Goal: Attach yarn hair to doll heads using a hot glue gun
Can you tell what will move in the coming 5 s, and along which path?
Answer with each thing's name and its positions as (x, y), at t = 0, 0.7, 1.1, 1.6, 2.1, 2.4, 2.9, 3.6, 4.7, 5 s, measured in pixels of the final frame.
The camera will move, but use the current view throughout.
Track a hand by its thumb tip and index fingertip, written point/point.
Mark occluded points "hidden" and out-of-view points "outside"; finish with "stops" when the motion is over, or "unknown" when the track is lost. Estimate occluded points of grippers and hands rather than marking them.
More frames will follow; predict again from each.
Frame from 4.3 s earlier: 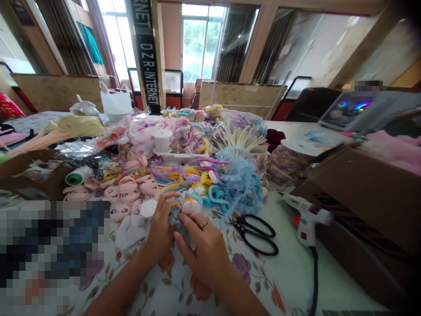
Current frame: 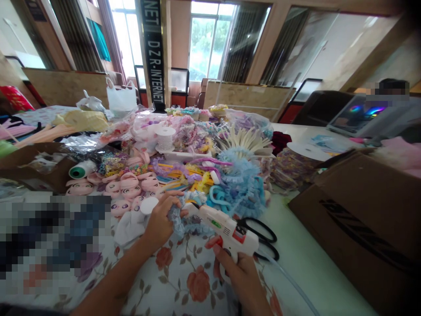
white hot glue gun: (230, 231) (225, 231) (229, 231) (230, 233) (223, 231) (227, 232) (229, 232) (236, 234) (305, 221) (301, 220)
right hand: (213, 241)/(211, 247) (211, 240)/(210, 250) (212, 241)/(214, 252) (215, 241)/(211, 242) (209, 241)/(211, 254) (212, 240)/(212, 253) (214, 240)/(214, 253) (220, 240)/(216, 241) (306, 244)/(307, 239) (190, 233)/(197, 223)

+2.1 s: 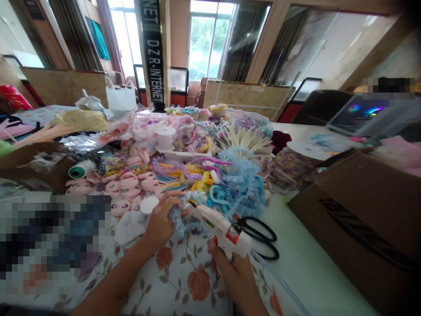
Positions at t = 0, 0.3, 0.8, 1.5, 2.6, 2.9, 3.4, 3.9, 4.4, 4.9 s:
white hot glue gun: (223, 231) (227, 231) (229, 231) (236, 233) (304, 220) (301, 219) stops
left hand: (184, 208)/(180, 210) (184, 208)/(179, 210) (184, 208)/(178, 209) (181, 205)/(175, 205) (182, 207)/(176, 205) (179, 205)/(176, 203) (175, 206)/(178, 191) (187, 210)/(183, 194) (189, 212)/(186, 207) (189, 212)/(190, 204)
right hand: (209, 240)/(211, 254) (212, 239)/(212, 252) (214, 240)/(214, 253) (220, 239)/(217, 241) (305, 243)/(307, 238) (190, 233)/(197, 223) (181, 222)/(181, 204) (195, 202)/(195, 203) (199, 202)/(201, 204) (199, 202)/(200, 203)

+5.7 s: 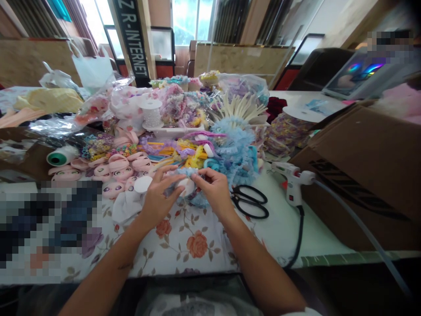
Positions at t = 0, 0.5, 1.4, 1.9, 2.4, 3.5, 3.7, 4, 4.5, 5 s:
left hand: (183, 185)/(185, 176) (183, 185)/(185, 177) (184, 187)/(176, 170) (182, 184)/(173, 170) (178, 181)/(168, 164) (178, 184)/(183, 182) (179, 184)/(184, 182) (176, 184)/(180, 179) (182, 188)/(185, 179) (176, 183)/(178, 177)
right hand: (192, 174)/(194, 178) (192, 175)/(194, 175) (191, 177)/(193, 174) (192, 175)/(189, 175) (186, 181)/(185, 172) (190, 189)/(187, 182) (190, 189)/(187, 181) (190, 188)/(187, 180) stops

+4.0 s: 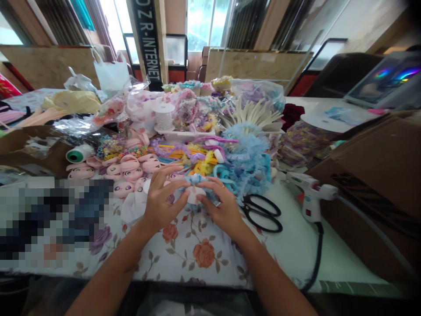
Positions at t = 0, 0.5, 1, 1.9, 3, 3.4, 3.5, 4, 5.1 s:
doll head with white disc and blue ruffled trim: (195, 193) (196, 192) (194, 192) (196, 190) (196, 191) (199, 190) (201, 188) (207, 185) (196, 195)
left hand: (187, 189)/(191, 184) (192, 193)/(196, 185) (186, 188)/(189, 182) (189, 194)/(188, 185) (186, 193)/(185, 187) (184, 188)/(184, 188) (181, 186)/(181, 185) (163, 171)/(161, 170) (187, 186)/(183, 183)
right hand: (200, 194)/(197, 186) (201, 194)/(195, 186) (200, 192)/(197, 184) (202, 191)/(200, 183) (200, 192)/(198, 183) (202, 189)/(204, 179) (205, 187)/(207, 178) (211, 184)/(215, 173) (200, 194)/(201, 184)

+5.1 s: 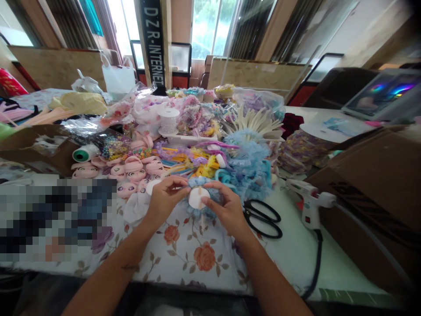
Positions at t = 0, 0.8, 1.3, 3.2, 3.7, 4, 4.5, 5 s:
doll head with white disc and blue ruffled trim: (199, 197) (199, 196) (198, 196) hidden (202, 190) (202, 191) (205, 188) (197, 195)
left hand: (191, 189)/(186, 186) (188, 189)/(192, 185) (193, 192)/(195, 186) (175, 177)/(173, 181) (169, 174)/(171, 176) (166, 172)/(165, 177) (182, 175)/(178, 175) (196, 195)/(193, 168)

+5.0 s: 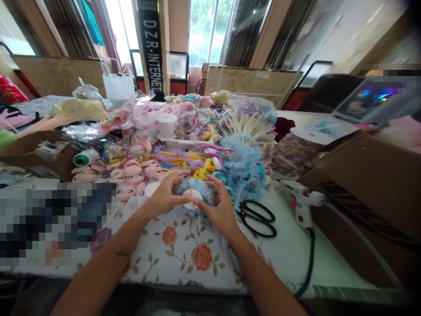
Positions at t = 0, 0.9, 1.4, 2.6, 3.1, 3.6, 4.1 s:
doll head with white disc and blue ruffled trim: (193, 196) (185, 204) (187, 202) (198, 196) (199, 193) (198, 215) (198, 218)
left hand: (192, 196)/(190, 171) (186, 198)/(187, 180) (187, 199)/(186, 180) (192, 199)/(182, 177) (194, 199)/(183, 173) (194, 205)/(192, 184) (194, 217)/(198, 197)
right hand: (196, 198)/(208, 176) (210, 178)/(209, 170) (199, 190)/(201, 188) (204, 193)/(206, 178) (207, 189)/(208, 177) (201, 206)/(198, 186) (219, 197)/(200, 183)

